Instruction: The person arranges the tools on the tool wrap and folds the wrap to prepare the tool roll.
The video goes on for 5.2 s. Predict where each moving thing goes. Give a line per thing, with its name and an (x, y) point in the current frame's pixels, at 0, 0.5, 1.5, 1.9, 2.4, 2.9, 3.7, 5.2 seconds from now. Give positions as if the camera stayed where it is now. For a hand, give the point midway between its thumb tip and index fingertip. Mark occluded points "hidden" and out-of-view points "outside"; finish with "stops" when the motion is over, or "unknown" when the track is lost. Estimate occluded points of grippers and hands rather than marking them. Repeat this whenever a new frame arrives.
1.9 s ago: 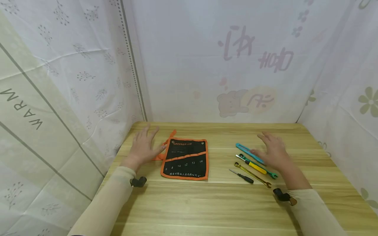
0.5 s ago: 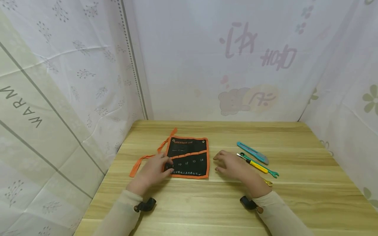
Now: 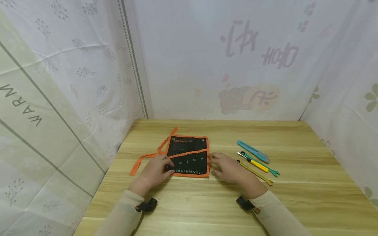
black tool wrap with orange trim: (188, 157) (192, 160) (196, 164) (196, 166) (195, 167) stops
left hand: (169, 171) (169, 170) (172, 174) (173, 172) (171, 167) (174, 169) (179, 180) (194, 190)
right hand: (205, 169) (205, 180) (214, 170) (214, 176) (208, 187) (209, 177) (211, 181) (229, 161)

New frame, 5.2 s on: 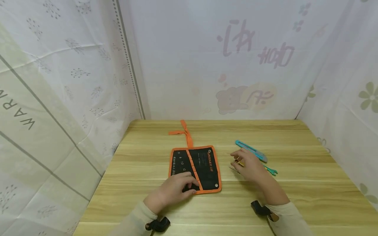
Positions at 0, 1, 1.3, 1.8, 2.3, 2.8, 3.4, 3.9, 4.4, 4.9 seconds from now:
blue utility knife: (252, 150) (252, 150) (251, 150) (251, 150) (251, 151) (252, 151) (255, 149) (244, 148) (232, 155) (225, 164)
right hand: (227, 161) (257, 153) (256, 155) (256, 156) (257, 157) (257, 157) (258, 156) (250, 156) (240, 162) (233, 169)

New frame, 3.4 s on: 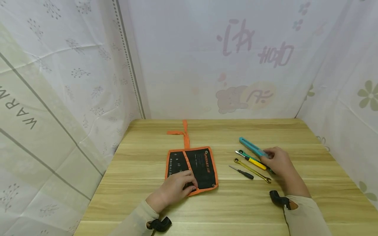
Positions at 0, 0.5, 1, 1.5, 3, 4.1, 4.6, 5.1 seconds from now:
blue utility knife: (255, 148) (244, 146) (232, 154) (225, 163) (213, 184) (205, 186) (203, 186) (201, 186)
right hand: (258, 155) (250, 155) (240, 160) (233, 167) (219, 184) (217, 187) (217, 188) (214, 187)

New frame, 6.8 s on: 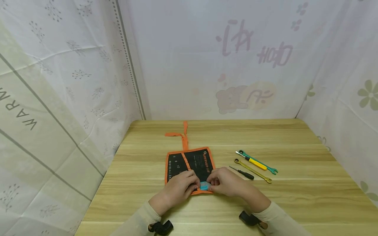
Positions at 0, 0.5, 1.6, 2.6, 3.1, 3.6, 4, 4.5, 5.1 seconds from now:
left hand: (195, 188) (195, 188) (195, 188) (189, 181) unknown
right hand: (203, 189) (203, 189) (213, 177) (237, 162) (247, 159) (255, 159) (258, 161) (261, 165) (261, 166)

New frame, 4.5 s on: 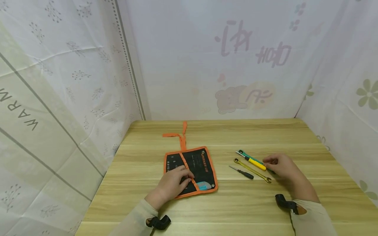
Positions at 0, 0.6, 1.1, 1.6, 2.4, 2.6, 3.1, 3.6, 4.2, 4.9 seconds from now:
green combination wrench: (257, 161) (257, 160) (258, 158) (258, 155) (254, 154) (250, 153) (238, 158) (228, 164) (220, 170) (217, 175)
right hand: (260, 165) (260, 165) (261, 163) (260, 159) (256, 156) (253, 156) (240, 161) (230, 167) (223, 173) (219, 178)

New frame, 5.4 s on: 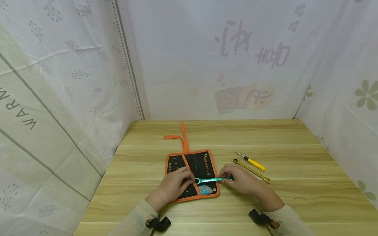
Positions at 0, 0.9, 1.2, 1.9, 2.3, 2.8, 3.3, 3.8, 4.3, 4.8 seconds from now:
green combination wrench: (213, 180) (208, 180) (207, 180) (210, 180) (207, 180) (203, 181) (198, 182) stops
right hand: (216, 181) (209, 182) (213, 182) (220, 182) (218, 181) (212, 182) (208, 183) (204, 183) stops

